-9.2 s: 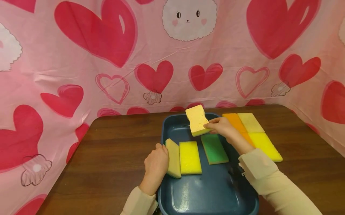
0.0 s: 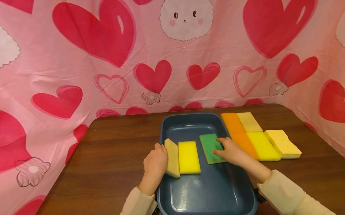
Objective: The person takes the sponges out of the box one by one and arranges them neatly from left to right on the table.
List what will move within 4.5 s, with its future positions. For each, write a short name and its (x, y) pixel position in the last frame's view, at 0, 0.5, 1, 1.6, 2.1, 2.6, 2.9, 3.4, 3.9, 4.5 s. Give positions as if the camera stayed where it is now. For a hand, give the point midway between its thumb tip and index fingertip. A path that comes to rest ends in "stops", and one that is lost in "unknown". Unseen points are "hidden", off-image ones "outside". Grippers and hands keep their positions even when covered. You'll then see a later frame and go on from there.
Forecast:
green scouring sponge: (212, 149) (212, 149) (211, 150) (210, 152) (210, 151) (209, 152) (209, 152) (213, 150) (227, 147) (247, 147)
right hand: (215, 147) (215, 153) (214, 159) (215, 160) (215, 151) (213, 150) (214, 145) (219, 142) (236, 138) (257, 139)

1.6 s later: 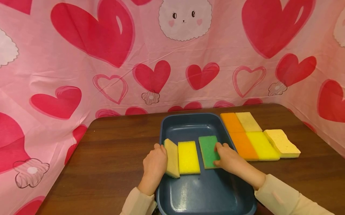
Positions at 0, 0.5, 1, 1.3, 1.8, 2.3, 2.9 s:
green scouring sponge: (210, 152) (209, 151) (208, 152) (209, 152) (212, 150) (226, 147) (246, 146)
right hand: (215, 160) (215, 151) (213, 150) (213, 145) (218, 142) (235, 138) (257, 138)

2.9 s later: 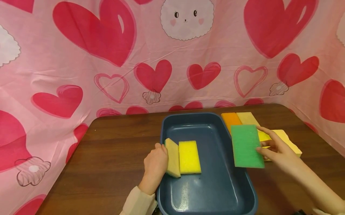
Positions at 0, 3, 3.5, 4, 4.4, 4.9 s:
green scouring sponge: (247, 146) hidden (262, 178) (262, 178) (264, 178) (260, 174)

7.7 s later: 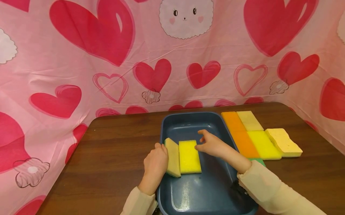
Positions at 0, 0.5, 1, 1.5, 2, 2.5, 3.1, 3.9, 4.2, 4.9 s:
right hand: (197, 141) (195, 148) (195, 150) (196, 152) (196, 152) (197, 152) (195, 151) stops

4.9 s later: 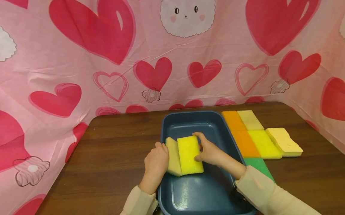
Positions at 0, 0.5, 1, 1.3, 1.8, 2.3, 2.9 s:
bright yellow rectangular sponge: (190, 155) (193, 152) (196, 149) (197, 147) (198, 144) (207, 141) (220, 140)
right hand: (195, 149) (197, 145) (201, 140) (202, 138) (204, 134) (213, 129) (229, 130)

